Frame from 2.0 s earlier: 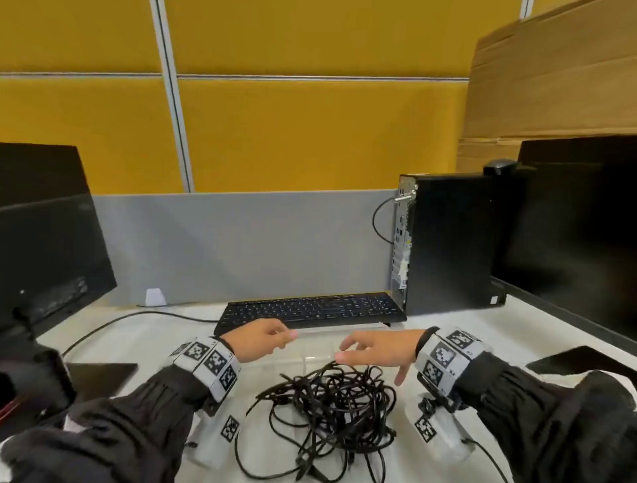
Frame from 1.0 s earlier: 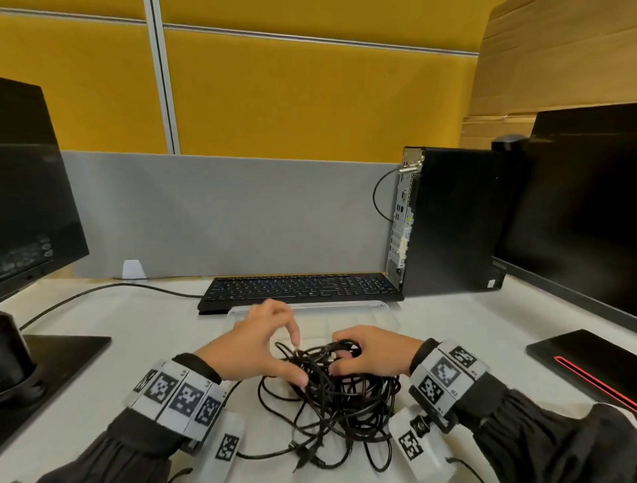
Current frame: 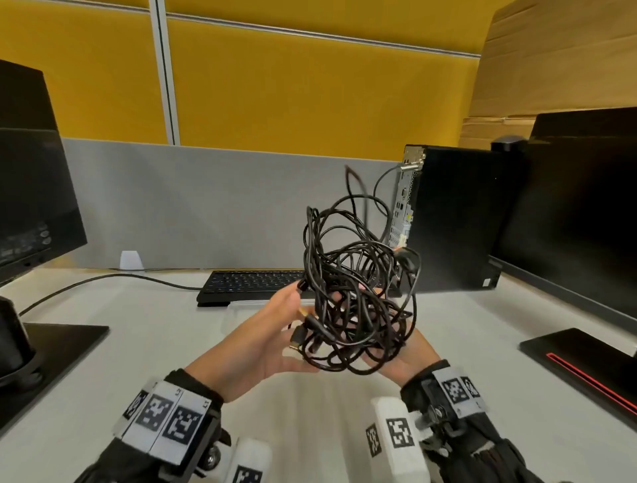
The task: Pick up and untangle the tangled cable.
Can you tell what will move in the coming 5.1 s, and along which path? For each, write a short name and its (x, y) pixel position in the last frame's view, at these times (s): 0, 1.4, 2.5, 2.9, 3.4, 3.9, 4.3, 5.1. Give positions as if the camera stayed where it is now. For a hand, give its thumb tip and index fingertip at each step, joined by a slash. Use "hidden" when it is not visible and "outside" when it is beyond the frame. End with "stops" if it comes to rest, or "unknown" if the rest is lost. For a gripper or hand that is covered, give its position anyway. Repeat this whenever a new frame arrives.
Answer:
tangled black cable bundle: (355, 299) (329, 283) (338, 287) (324, 302) (309, 294) (304, 298) (311, 309) (320, 360)
left hand: (309, 289)/(324, 281) (299, 304)/(296, 260) (270, 298)/(274, 241) (291, 289)/(302, 270) (277, 279)/(276, 271) (273, 279)/(270, 277) (273, 281)/(277, 273) (329, 350)/(316, 282)
right hand: (371, 300)/(344, 293) (374, 301)/(353, 274) (378, 273)/(386, 251) (358, 274)/(359, 245) (386, 266)/(382, 255) (356, 281)/(362, 266) (358, 276)/(367, 287) (319, 297)/(333, 306)

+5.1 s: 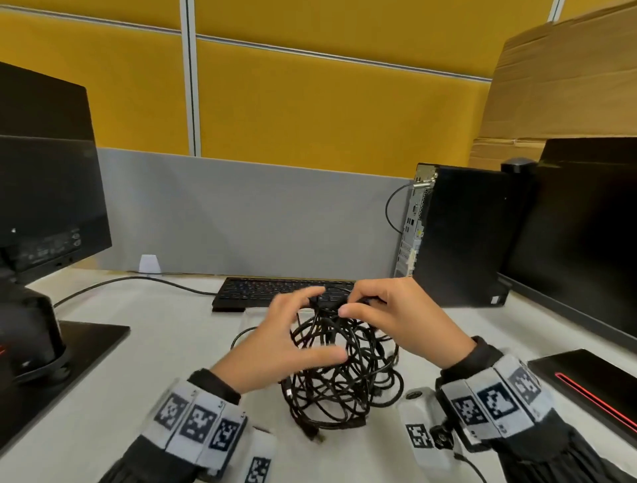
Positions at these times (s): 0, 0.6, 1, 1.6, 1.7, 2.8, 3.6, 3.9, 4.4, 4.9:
tangled black cable bundle: (336, 367) (324, 342) (327, 342) (321, 344) (323, 347) (336, 384) (310, 389) (319, 412) (329, 368) (308, 372)
left hand: (346, 357)/(333, 292) (332, 342)/(316, 302) (323, 340)/(313, 290) (326, 343)/(312, 281) (330, 349)/(318, 286) (295, 353)/(323, 327) (295, 292)/(292, 266) (324, 380)/(331, 314) (333, 346)/(299, 333) (318, 321)/(288, 316)
right hand: (337, 307)/(349, 316) (405, 291)/(418, 308) (390, 296)/(380, 296) (346, 308)/(344, 312) (338, 317)/(347, 320) (356, 333)/(348, 341) (313, 298)/(318, 316) (319, 263)/(322, 284) (349, 204)/(346, 228) (344, 219)/(346, 244)

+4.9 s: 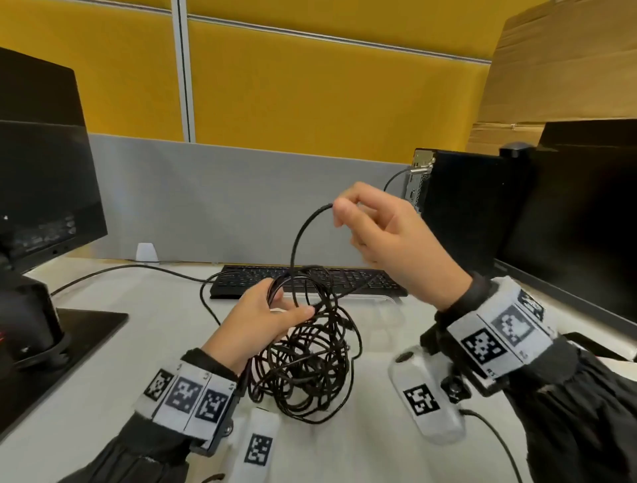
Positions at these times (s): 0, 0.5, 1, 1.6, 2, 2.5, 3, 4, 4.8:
tangled black cable bundle: (304, 354) (305, 336) (317, 277) (344, 272) (362, 280) (356, 309) (333, 306) (309, 346) (314, 351)
left hand: (314, 305)/(284, 301) (297, 309)/(294, 289) (307, 266)/(311, 258) (358, 326)/(362, 327) (294, 331)/(324, 306) (339, 299)/(337, 294) (317, 297)/(291, 264) (307, 274)/(307, 288) (340, 332)/(324, 268)
right hand: (339, 202)/(341, 227) (351, 322)/(344, 331) (354, 290)/(354, 306) (348, 301)/(356, 304) (376, 288)/(379, 295) (367, 321)/(358, 312) (347, 306)/(368, 319) (333, 296)/(334, 296) (352, 250)/(347, 278)

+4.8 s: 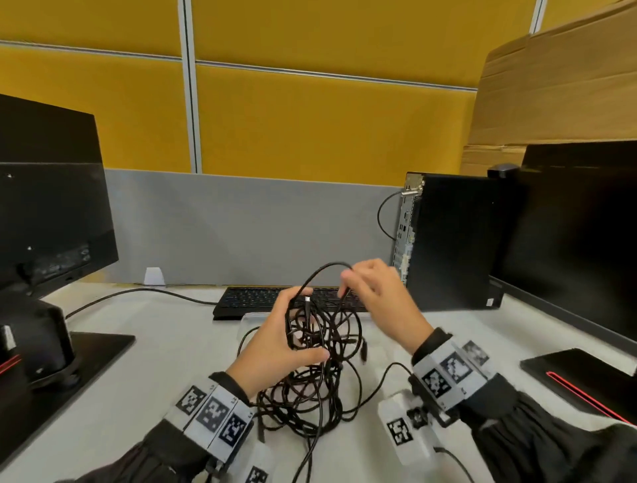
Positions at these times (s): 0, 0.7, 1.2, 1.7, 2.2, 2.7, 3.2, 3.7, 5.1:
tangled black cable bundle: (307, 368) (270, 345) (272, 350) (279, 363) (295, 372) (305, 340) (293, 308) (298, 308) (330, 375)
left hand: (332, 350)/(316, 288) (288, 326)/(287, 282) (292, 324)/(282, 274) (288, 304)/(281, 287) (322, 359)/(293, 331) (293, 303)/(288, 309) (260, 301)/(278, 292) (280, 321)/(282, 314) (295, 337)/(276, 341)
right hand: (341, 271)/(338, 298) (409, 272)/(424, 273) (368, 318)/(376, 300) (335, 324)/(327, 344) (344, 356)/(332, 363) (359, 339)/(343, 336) (322, 302)/(337, 317) (340, 296)/(334, 307) (377, 289)/(364, 300)

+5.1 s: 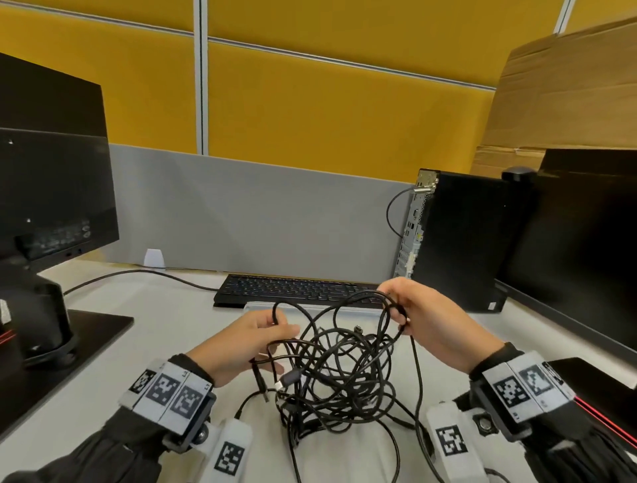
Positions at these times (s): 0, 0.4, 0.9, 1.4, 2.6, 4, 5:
tangled black cable bundle: (336, 370) (341, 375) (341, 372) (334, 369) (304, 352) (302, 330) (313, 354)
left hand: (302, 330)/(282, 333) (300, 307)/(301, 308) (319, 374)/(323, 337) (309, 360)/(311, 341) (285, 323)/(283, 327) (259, 311)/(258, 315) (246, 305)/(252, 272)
right hand: (389, 286)/(375, 297) (389, 304)/(381, 307) (373, 300)/(372, 309) (396, 305)/(385, 310) (336, 326)/(312, 330) (395, 243)/(392, 259) (417, 209)/(395, 225)

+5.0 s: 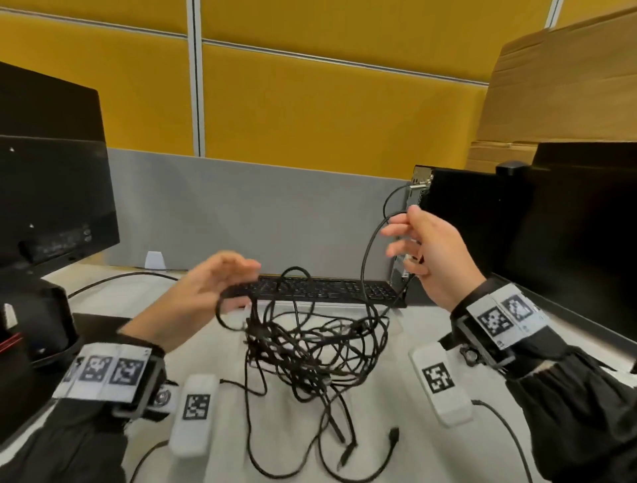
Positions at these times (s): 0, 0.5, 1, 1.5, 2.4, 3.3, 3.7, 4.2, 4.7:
tangled black cable bundle: (314, 349) (337, 396) (332, 413) (333, 402) (350, 401) (324, 400) (312, 400) (310, 395) (309, 387)
left hand: (247, 303)/(252, 271) (364, 302)/(376, 315) (377, 361)/(377, 376) (360, 316)/(362, 339) (358, 375)/(347, 325) (343, 388)/(337, 343) (329, 391)/(328, 346) (329, 393)/(325, 378) (321, 388)/(319, 379)
right hand: (412, 205)/(391, 221) (393, 226)/(382, 197) (445, 179)/(432, 201) (348, 296)/(361, 312) (486, 233)/(474, 238) (488, 232)/(467, 242) (457, 313)/(436, 294) (307, 318)/(317, 331) (404, 156)/(399, 176)

